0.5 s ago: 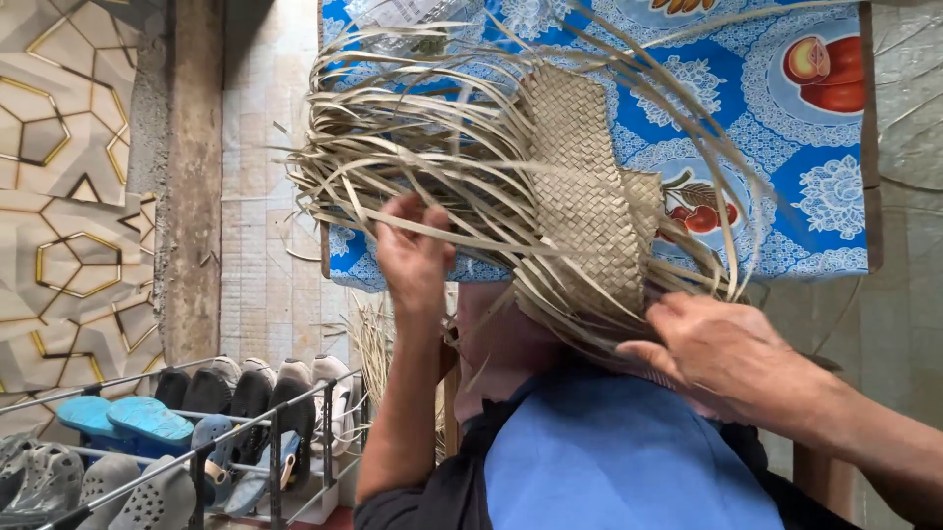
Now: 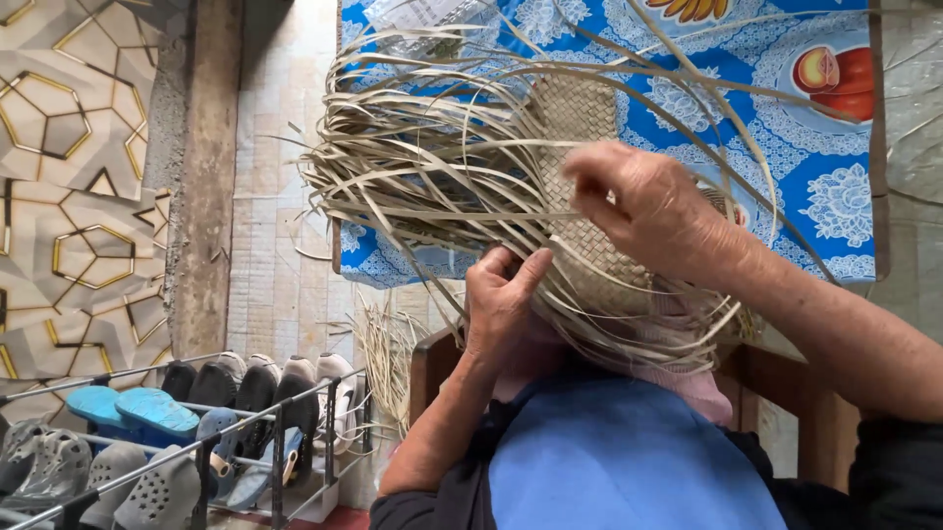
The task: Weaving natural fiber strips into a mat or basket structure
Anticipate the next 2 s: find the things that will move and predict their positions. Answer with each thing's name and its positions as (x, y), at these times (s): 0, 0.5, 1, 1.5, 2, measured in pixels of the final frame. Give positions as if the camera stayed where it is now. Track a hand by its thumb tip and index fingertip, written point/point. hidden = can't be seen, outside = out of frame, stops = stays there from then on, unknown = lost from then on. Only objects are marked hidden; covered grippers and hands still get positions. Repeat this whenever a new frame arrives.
left hand: (549, 254)/(539, 270) (551, 245)/(537, 248) (531, 238)/(520, 283) (550, 276)/(544, 236) (403, 321)/(312, 289)
right hand: (575, 208)/(557, 174) (564, 236)/(535, 218) (567, 267)/(564, 258) (568, 259)/(553, 264) (552, 253)/(538, 245)

